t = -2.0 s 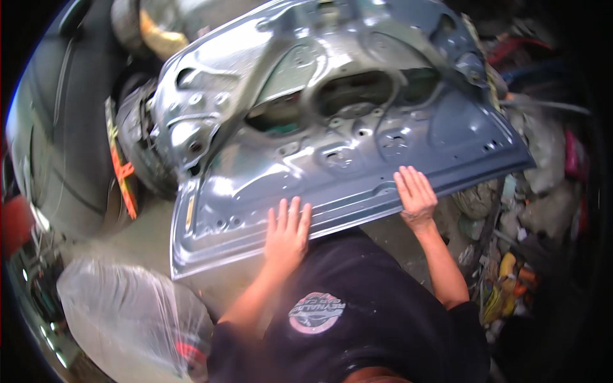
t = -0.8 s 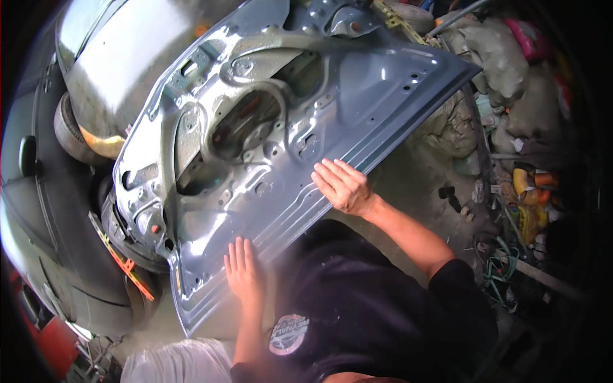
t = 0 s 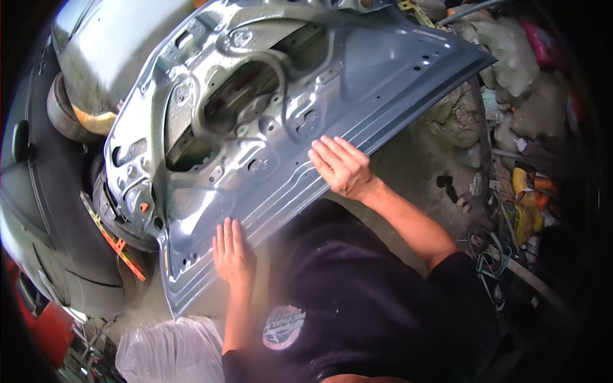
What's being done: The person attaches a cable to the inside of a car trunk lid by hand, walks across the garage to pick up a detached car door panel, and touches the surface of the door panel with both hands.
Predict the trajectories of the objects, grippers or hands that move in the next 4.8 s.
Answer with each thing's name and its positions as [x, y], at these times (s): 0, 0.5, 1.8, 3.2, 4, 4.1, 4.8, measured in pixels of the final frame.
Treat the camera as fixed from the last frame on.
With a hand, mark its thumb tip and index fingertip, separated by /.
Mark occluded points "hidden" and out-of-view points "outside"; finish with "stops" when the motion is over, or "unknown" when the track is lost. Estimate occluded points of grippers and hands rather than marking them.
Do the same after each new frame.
grey metal car trunk lid: [270, 127] [266, 131] [243, 145] [258, 141] [274, 133] [275, 130] [290, 126]
left hand: [239, 240]/[235, 222] [238, 243]/[234, 223] [247, 236]/[238, 216] [231, 241]/[229, 221] [215, 239]/[214, 220] [215, 240]/[212, 219] [268, 108]/[237, 117]
right hand: [321, 164]/[316, 152] [320, 164]/[313, 154] [324, 156]/[317, 139] [328, 148]/[318, 140] [323, 143]/[334, 149] [320, 144]/[332, 150] [318, 146]/[325, 148]

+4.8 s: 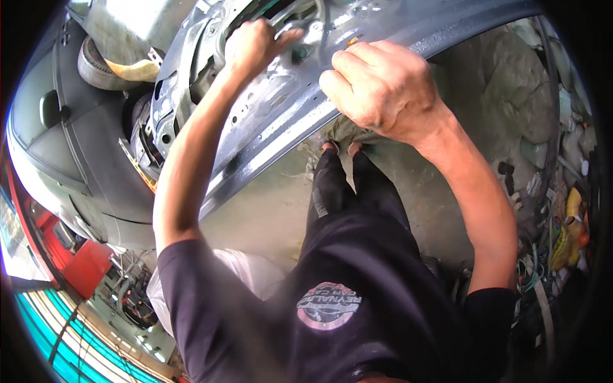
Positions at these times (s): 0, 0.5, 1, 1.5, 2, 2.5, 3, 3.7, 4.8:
grey metal car trunk lid: [305, 56] [296, 56] [289, 61] [294, 56] [291, 53] [278, 63] [273, 65] [256, 74] [273, 62]
left hand: [301, 40]/[265, 51] [264, 67]/[247, 70] [277, 37]/[272, 13] outside [262, 57]/[275, 34] [220, 109]/[220, 98] [226, 166]/[233, 148] [237, 190]/[228, 167] [227, 187]/[222, 164]
right hand: [345, 86]/[354, 88] [347, 88]/[356, 91] [346, 83]/[355, 88] [356, 90]/[357, 83] [348, 90]/[358, 92] [349, 82]/[361, 88] [353, 80]/[362, 86] [369, 79]/[357, 75] [352, 80]/[361, 85]

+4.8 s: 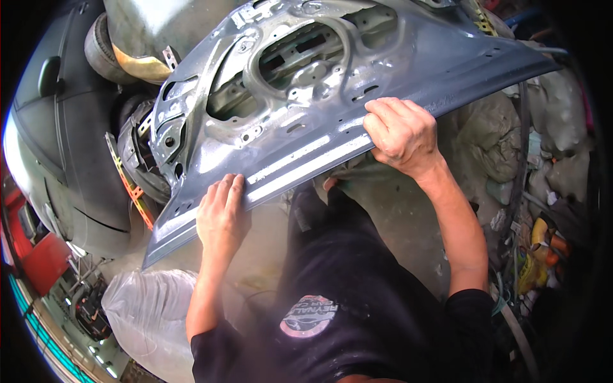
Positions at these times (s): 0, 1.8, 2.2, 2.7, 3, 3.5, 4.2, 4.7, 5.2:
grey metal car trunk lid: [314, 94] [296, 98] [281, 106] [273, 102] [286, 97] [294, 90] [295, 88] [297, 88] [292, 93]
left hand: [237, 200]/[239, 176] [240, 196]/[236, 176] [246, 199]/[240, 176] [250, 200]/[244, 176] [256, 204]/[252, 173] [256, 211]/[258, 173] [257, 213]/[262, 172] [257, 212]/[264, 172] [261, 208]/[268, 169]
right hand: [375, 123]/[383, 127] [377, 121]/[382, 124] [386, 121]/[380, 117] [389, 128]/[369, 106] [397, 136]/[370, 106] [380, 135]/[370, 108] [378, 138]/[373, 109] stops

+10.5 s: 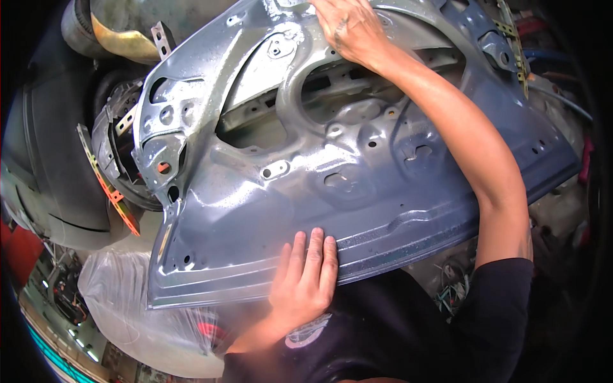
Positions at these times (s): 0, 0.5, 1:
right hand: [316, 23]/[317, 10] [223, 95]/[219, 77] [251, 115]/[245, 90]

